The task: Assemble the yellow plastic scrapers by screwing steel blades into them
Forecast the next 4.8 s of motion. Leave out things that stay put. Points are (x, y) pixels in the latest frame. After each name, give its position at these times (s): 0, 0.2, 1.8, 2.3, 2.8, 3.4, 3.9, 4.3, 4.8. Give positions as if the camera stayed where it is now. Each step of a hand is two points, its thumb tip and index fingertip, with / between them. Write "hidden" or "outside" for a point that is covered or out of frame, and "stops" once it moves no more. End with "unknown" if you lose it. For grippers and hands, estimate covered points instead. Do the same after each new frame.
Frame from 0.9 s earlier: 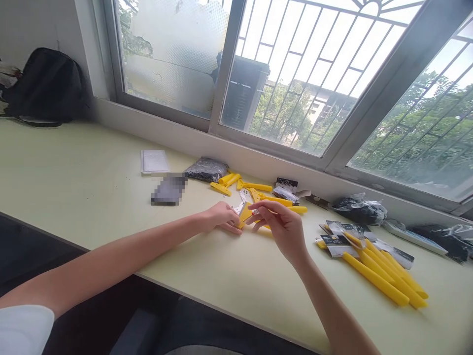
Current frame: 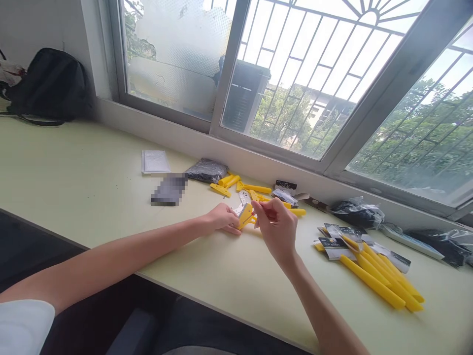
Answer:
yellow plastic scraper with blade: (250, 222) (250, 221) (258, 222) (264, 225) (264, 235) (259, 222) (262, 214) (260, 220) (288, 235)
printed cardboard sleeve: hidden hidden hidden (284, 194) (282, 193) (311, 224) (295, 232) (280, 231) (252, 217)
left hand: (246, 219)/(243, 223) (246, 219)/(244, 222) (248, 224)/(240, 221) (246, 225)/(240, 218) (242, 231)/(244, 222) (250, 217)/(240, 215) (246, 205)/(236, 207) (248, 211)/(238, 212) (257, 225)/(246, 221)

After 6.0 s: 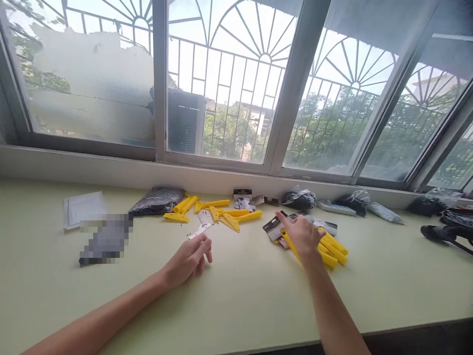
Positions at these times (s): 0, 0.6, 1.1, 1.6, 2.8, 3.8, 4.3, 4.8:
small dark screwdriver: hidden (258, 245) hidden hidden (271, 257) (273, 274) (276, 268) hidden
yellow plastic scraper handle: (248, 217) (248, 217) (248, 217) (238, 223) (277, 238) (266, 249) (270, 249) (270, 258)
yellow plastic clamp plate: (231, 222) (231, 222) (231, 222) (231, 222) (251, 266) stops
steel scraper blade: hidden hidden hidden hidden (209, 218) (209, 218) (205, 216) (244, 250)
left hand: (212, 240)/(208, 253) (213, 239)/(215, 228) (214, 223)/(210, 214) (200, 230)/(203, 226) (255, 294)/(258, 261) (202, 234)/(200, 226) (205, 220)/(203, 222) (242, 253)/(240, 253)
right hand: (278, 208)/(286, 223) (224, 236)/(227, 230) (237, 223)/(240, 216) (237, 225)/(238, 217) (268, 214)/(261, 223) (255, 226)/(249, 237) (256, 225)/(255, 236) (251, 236)/(252, 248)

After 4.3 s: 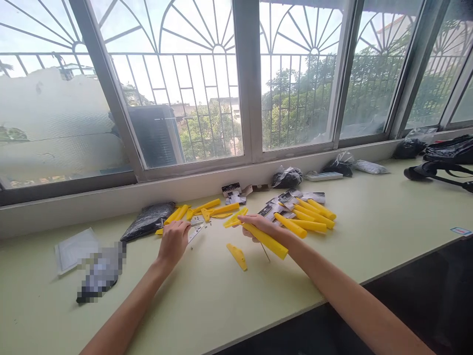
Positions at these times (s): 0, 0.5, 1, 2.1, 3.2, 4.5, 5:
small dark screwdriver: (265, 252) hidden hidden hidden hidden hidden (267, 240)
yellow plastic scraper handle: (259, 236) (258, 244) (259, 246) (229, 243) (232, 246) (217, 237) (219, 237)
yellow plastic clamp plate: (237, 256) (237, 256) (237, 256) (237, 256) (237, 256) (237, 256) (229, 251)
steel scraper blade: (193, 223) (232, 244) (217, 231) (233, 248) (227, 241) (201, 244) (202, 244)
left hand: (194, 226)/(194, 229) (230, 248)/(231, 248) (218, 236)/(213, 241) (215, 245)/(219, 249) (227, 249)/(229, 244) (207, 230)/(210, 232) (207, 230)/(211, 231)
right hand: (238, 217)/(241, 228) (234, 229)/(240, 240) (234, 233)/(239, 241) (240, 246)/(222, 239) (229, 246)/(242, 256) (227, 248)/(240, 251) (225, 251)/(234, 255)

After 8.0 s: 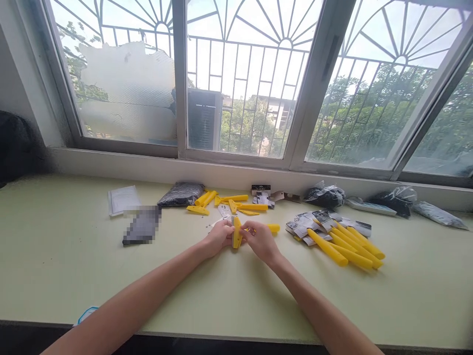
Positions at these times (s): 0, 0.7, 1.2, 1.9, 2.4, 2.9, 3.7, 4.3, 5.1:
yellow plastic scraper handle: (257, 228) (264, 234) (264, 235) (266, 234) (265, 234) (266, 234) (255, 230) (268, 224) (263, 233)
yellow plastic clamp plate: (236, 233) (239, 235) (240, 234) (240, 231) (242, 234) (243, 233) (246, 226) (264, 247) (266, 244)
steel scraper blade: (233, 226) (236, 226) (235, 225) (236, 224) (240, 224) (240, 223) (252, 237) (264, 252) hidden
left hand: (239, 222)/(241, 223) (242, 223)/(243, 224) (242, 224)/(243, 225) (245, 227)/(243, 229) (251, 229)/(243, 229) (249, 229)/(245, 229) (248, 231)/(243, 235) (256, 250)/(256, 257) (259, 249)/(260, 253)
right hand: (238, 228)/(241, 228) (232, 257)/(241, 239) (234, 250)/(242, 241) (234, 247)/(240, 240) (244, 225)/(244, 233) (244, 228)/(247, 231) (249, 227)/(248, 209) (274, 250)/(267, 249) (264, 250)/(265, 243)

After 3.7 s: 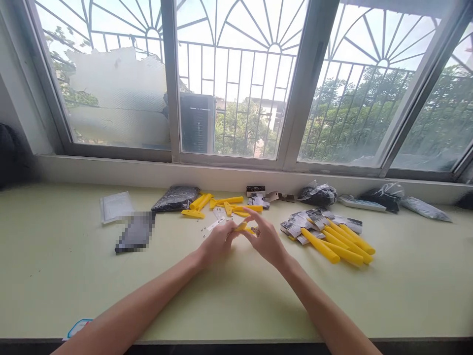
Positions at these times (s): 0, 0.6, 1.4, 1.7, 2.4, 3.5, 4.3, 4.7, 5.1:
small dark screwdriver: hidden (280, 262) (279, 257) (281, 253) (271, 260) (268, 260) (293, 269) stops
yellow plastic scraper handle: (250, 232) (262, 225) (257, 234) (254, 230) (252, 241) (253, 241) (255, 235) (256, 238) (257, 240)
yellow plastic clamp plate: (240, 228) (258, 248) (260, 245) (259, 240) (250, 245) (249, 246) (258, 251) stops
steel scraper blade: (246, 239) (258, 254) hidden hidden hidden hidden (257, 254) stops
left hand: (242, 233)/(237, 237) (250, 251)/(250, 259) (253, 250)/(254, 255) (250, 247)/(252, 252) (253, 248)/(253, 248) (256, 247)/(249, 246) (251, 251)/(248, 259) stops
right hand: (244, 228)/(242, 211) (268, 251)/(261, 250) (258, 251)/(258, 244) (262, 244)/(258, 233) (262, 239)/(258, 227) (264, 243)/(255, 237) (277, 257)/(268, 256) stops

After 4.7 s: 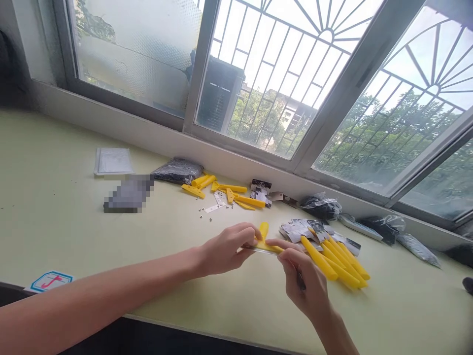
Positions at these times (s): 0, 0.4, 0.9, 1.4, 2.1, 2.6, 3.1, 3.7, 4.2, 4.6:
small dark screwdriver: (300, 279) (300, 278) (298, 279) (298, 280) (292, 281) (279, 270) (281, 269) hidden hidden hidden
yellow plastic scraper handle: (263, 235) (263, 236) (263, 236) (264, 237) (263, 236) (261, 234) (264, 235) (258, 232) (269, 250) (269, 253)
yellow plastic clamp plate: (266, 248) (265, 249) (262, 248) (260, 250) (258, 250) (262, 252) (265, 252) (246, 213) (243, 231) (240, 236)
steel scraper blade: (262, 250) (260, 250) (259, 250) (257, 251) (255, 252) (251, 254) (250, 254) (243, 210) (241, 226) (242, 227)
left hand: (253, 247)/(247, 252) (254, 248)/(247, 252) (254, 247)/(246, 250) (257, 251)/(247, 252) (256, 251)/(246, 252) (249, 252)/(248, 255) (258, 256)/(249, 255) (252, 224)/(232, 223) (248, 215)/(250, 231) (252, 235)/(251, 241)
right hand: (283, 261)/(278, 259) (282, 261)/(275, 259) (275, 260)/(272, 254) (274, 259)/(266, 252) (274, 262)/(266, 257) (256, 254)/(256, 246) (259, 255)/(260, 248) (252, 216)/(252, 217) (250, 220)/(255, 230) (248, 226)/(251, 235)

